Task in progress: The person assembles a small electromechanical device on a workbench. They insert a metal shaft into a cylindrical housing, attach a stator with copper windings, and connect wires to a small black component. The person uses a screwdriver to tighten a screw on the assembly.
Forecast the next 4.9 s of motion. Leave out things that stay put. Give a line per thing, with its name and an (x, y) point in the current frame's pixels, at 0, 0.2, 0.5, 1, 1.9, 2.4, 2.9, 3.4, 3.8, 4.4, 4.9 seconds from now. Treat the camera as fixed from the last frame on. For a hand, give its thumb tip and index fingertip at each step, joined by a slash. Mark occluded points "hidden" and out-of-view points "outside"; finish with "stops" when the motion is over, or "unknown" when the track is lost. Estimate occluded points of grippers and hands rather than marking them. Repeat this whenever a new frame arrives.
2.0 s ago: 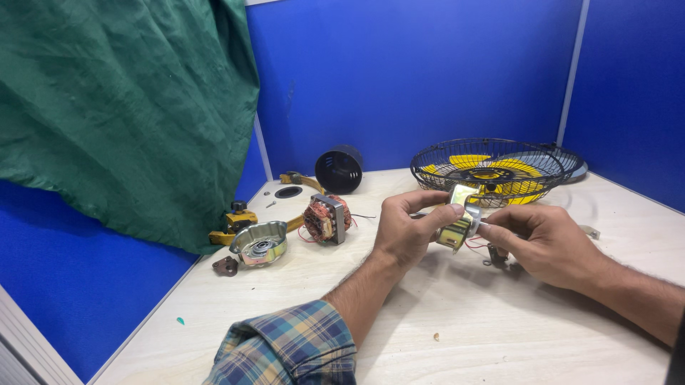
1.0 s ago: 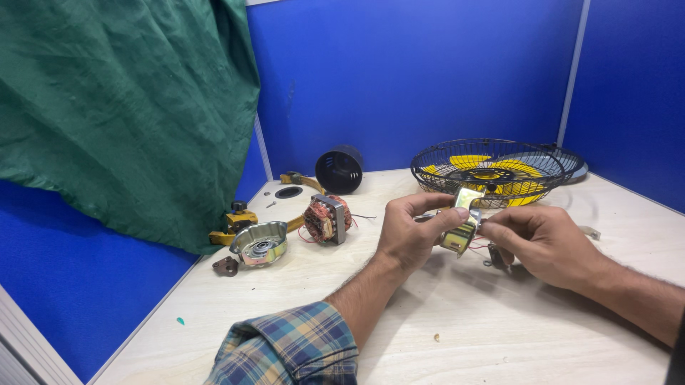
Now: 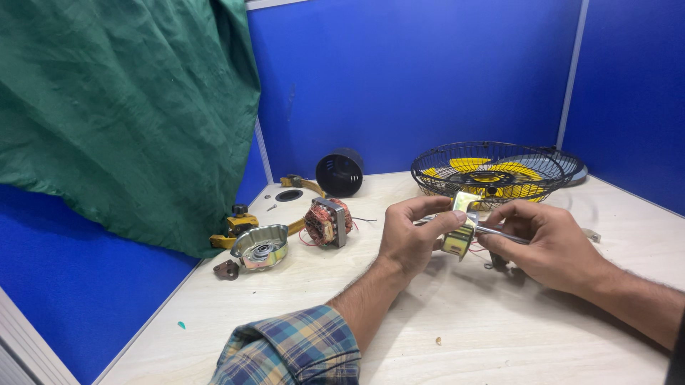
brass motor housing with rotor shaft: (461, 224) (460, 222) (461, 223) (459, 219) (462, 209) (464, 203) (464, 208) (468, 209) (477, 208) (482, 205) (478, 209)
stator with copper windings: (329, 222) (329, 222) (329, 222) (329, 222) (329, 222) (329, 222) (340, 221) (380, 184) (424, 194) (422, 188) (448, 202)
left hand: (460, 217)/(455, 205) (457, 215)/(455, 204) (461, 220)/(457, 203) (464, 248)/(453, 225) (442, 210)/(452, 208) (376, 194)/(366, 192) (351, 244)/(337, 199) (379, 176)/(361, 182) (414, 183)/(395, 199) (407, 178)/(393, 202) (467, 212)/(439, 223)
right hand: (484, 239)/(484, 230) (485, 237)/(485, 235) (481, 237)/(480, 235) (491, 238)/(489, 218) (500, 198)/(463, 209) (500, 197)/(474, 204) (497, 202)/(474, 210) (500, 205)/(479, 211) (505, 206)/(490, 208) (504, 208)/(493, 205) (493, 214)/(483, 207)

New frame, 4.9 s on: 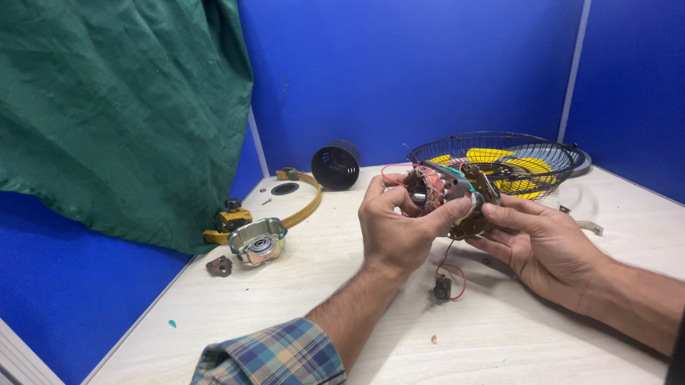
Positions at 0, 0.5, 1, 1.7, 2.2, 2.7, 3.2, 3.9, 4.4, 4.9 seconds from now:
brass motor housing with rotor shaft: (476, 200) (487, 199) (491, 200) (500, 187) (485, 197) (484, 198) (487, 196) (485, 203) (492, 207) (499, 210)
stator with copper windings: (439, 192) (442, 198) (441, 201) (366, 180) (371, 187) (433, 193) (457, 193) (455, 199) (466, 218) (480, 249)
left hand: (465, 203)/(435, 216) (460, 189)/(445, 210) (457, 190)/(432, 218) (356, 157)/(350, 168) (361, 163)/(337, 181) (416, 180)/(387, 197) (429, 177)/(444, 198) (444, 184)/(447, 215) (451, 198)/(447, 205) (466, 226)/(456, 207)
right hand: (492, 206)/(482, 198) (486, 222)/(490, 199) (492, 213)/(498, 201) (510, 191)/(516, 190) (494, 209)/(498, 201) (485, 211)/(500, 209) (486, 223)/(495, 178) (490, 235)/(492, 178) (498, 237)/(495, 179) (499, 240)/(489, 180)

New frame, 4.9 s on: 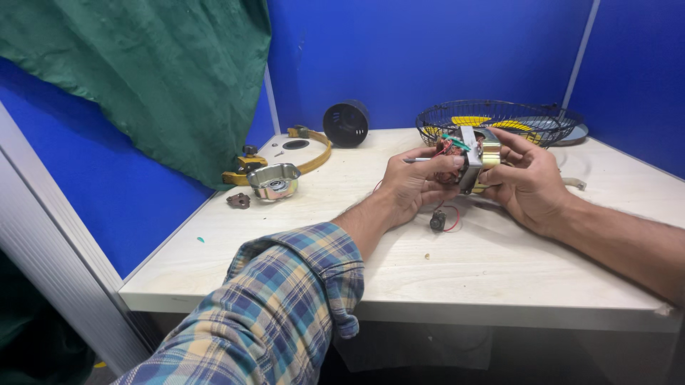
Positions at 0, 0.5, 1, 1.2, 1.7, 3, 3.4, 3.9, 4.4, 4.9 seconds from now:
brass motor housing with rotor shaft: (488, 155) (489, 155) (494, 157) (493, 161) (486, 161) (475, 169) (472, 167) (465, 188) (473, 186) (482, 184)
stator with copper windings: (463, 159) (465, 159) (470, 162) (466, 164) (463, 160) (453, 160) (449, 162) (452, 176) (450, 164) (474, 163)
left hand: (458, 163)/(451, 153) (462, 164)/(451, 153) (471, 180)/(462, 145) (461, 188)/(427, 134) (464, 166)/(445, 146) (459, 155)/(446, 155) (455, 156)/(442, 162) (462, 155)/(421, 131) (600, 195)/(649, 148) (437, 191)/(449, 190)
right hand: (485, 179)/(483, 130) (485, 182)/(486, 134) (486, 185)/(492, 138) (487, 184)/(492, 140) (489, 172)/(478, 138) (480, 177)/(477, 145) (478, 171)/(468, 144) (475, 159)/(463, 151) (509, 156)/(485, 148) (500, 164)/(479, 141)

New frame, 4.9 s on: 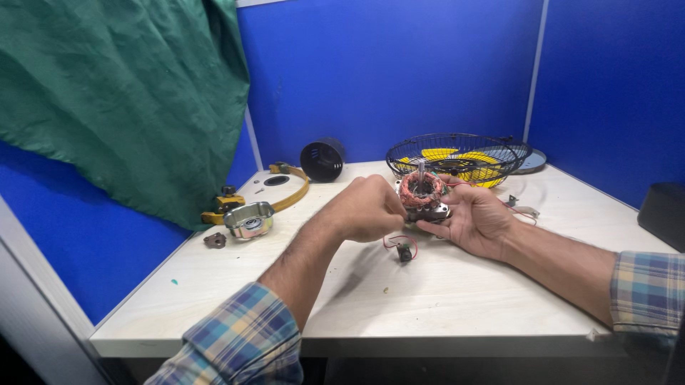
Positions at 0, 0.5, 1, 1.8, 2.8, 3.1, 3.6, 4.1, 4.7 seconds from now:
brass motor housing with rotor shaft: (430, 214) (414, 222) hidden hidden (427, 221) stops
stator with copper windings: (422, 196) (410, 201) (410, 207) (413, 201) (417, 204) (421, 201) (422, 201) (418, 200) (418, 205)
silver motor end cover: (249, 220) (249, 220) (249, 220) (249, 220) (336, 193) (375, 196) (386, 181) (387, 174) (388, 171)
left hand: (388, 222)/(401, 220) (404, 239)/(387, 173) (421, 236)/(404, 192) (407, 224)/(383, 187) (342, 194)/(303, 151) (388, 215)/(372, 176) (418, 205)/(384, 156) (422, 200)/(384, 149) (423, 192)/(389, 152)
right hand: (442, 196)/(427, 174) (426, 191)/(419, 182) (443, 183)/(421, 184) (444, 189)/(425, 188) (448, 189)/(430, 187) (452, 189)/(434, 185) (447, 188)/(429, 184) stops

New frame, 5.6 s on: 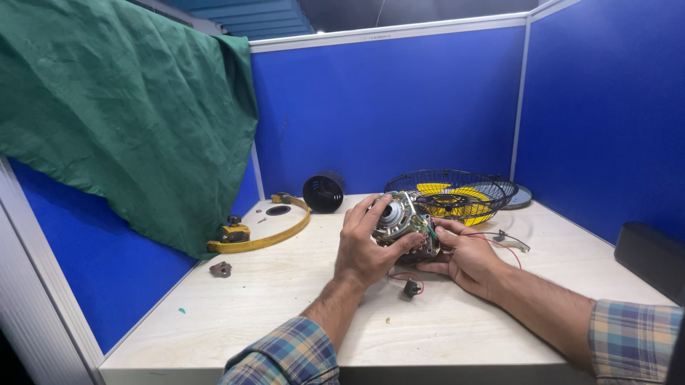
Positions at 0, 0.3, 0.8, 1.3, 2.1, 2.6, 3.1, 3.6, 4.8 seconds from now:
stator with copper windings: (415, 238) (414, 238) (415, 240) (416, 243) (416, 242) (416, 241) (417, 239) (417, 239) (420, 253)
silver motor end cover: (394, 215) (392, 215) (390, 214) (395, 220) (392, 220) (388, 220) (391, 222) (392, 221) (404, 241)
left hand: (422, 242)/(391, 199) (421, 242)/(390, 199) (416, 235)/(381, 193) (421, 244)/(387, 197) (419, 246)/(387, 192) (411, 244)/(382, 191) (412, 248)/(383, 191) (416, 247)/(387, 188) (423, 279)/(401, 207)

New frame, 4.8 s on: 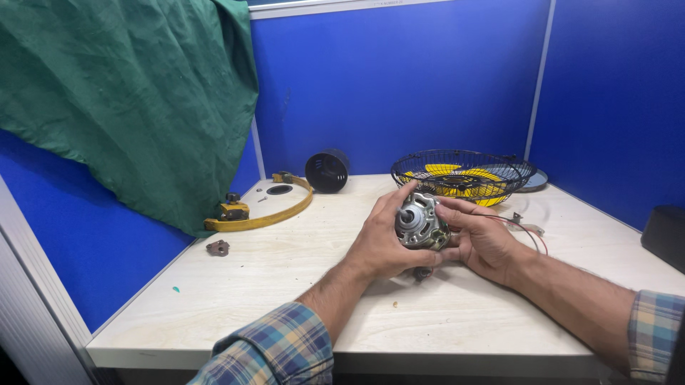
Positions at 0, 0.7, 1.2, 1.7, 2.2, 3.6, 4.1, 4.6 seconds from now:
brass motor housing with rotor shaft: (435, 246) (412, 228) (396, 215) (394, 215) (391, 211) (397, 228) (389, 225) (391, 221)
stator with copper windings: (431, 234) (414, 222) (386, 215) (382, 216) (378, 204) (385, 211) (375, 211) (378, 210)
silver motor end cover: (415, 220) (394, 222) (369, 215) (365, 215) (367, 200) (374, 208) (364, 206) (367, 203)
small black switch with red wires: (422, 274) (422, 274) (432, 263) (432, 260) (433, 266) (466, 290) stops
left hand: (434, 261)/(412, 184) (425, 239)/(384, 183) (391, 224)/(355, 183) (381, 233)/(353, 170) (382, 222)/(365, 190) (408, 235)/(378, 206) (398, 230)/(369, 207) (379, 248)/(360, 187)
right hand: (443, 208)/(427, 200) (435, 224)/(431, 199) (420, 245)/(414, 219) (411, 235)/(405, 203) (406, 248)/(395, 214) (420, 226)/(421, 197) (469, 200)/(464, 199) (455, 249)/(456, 246)

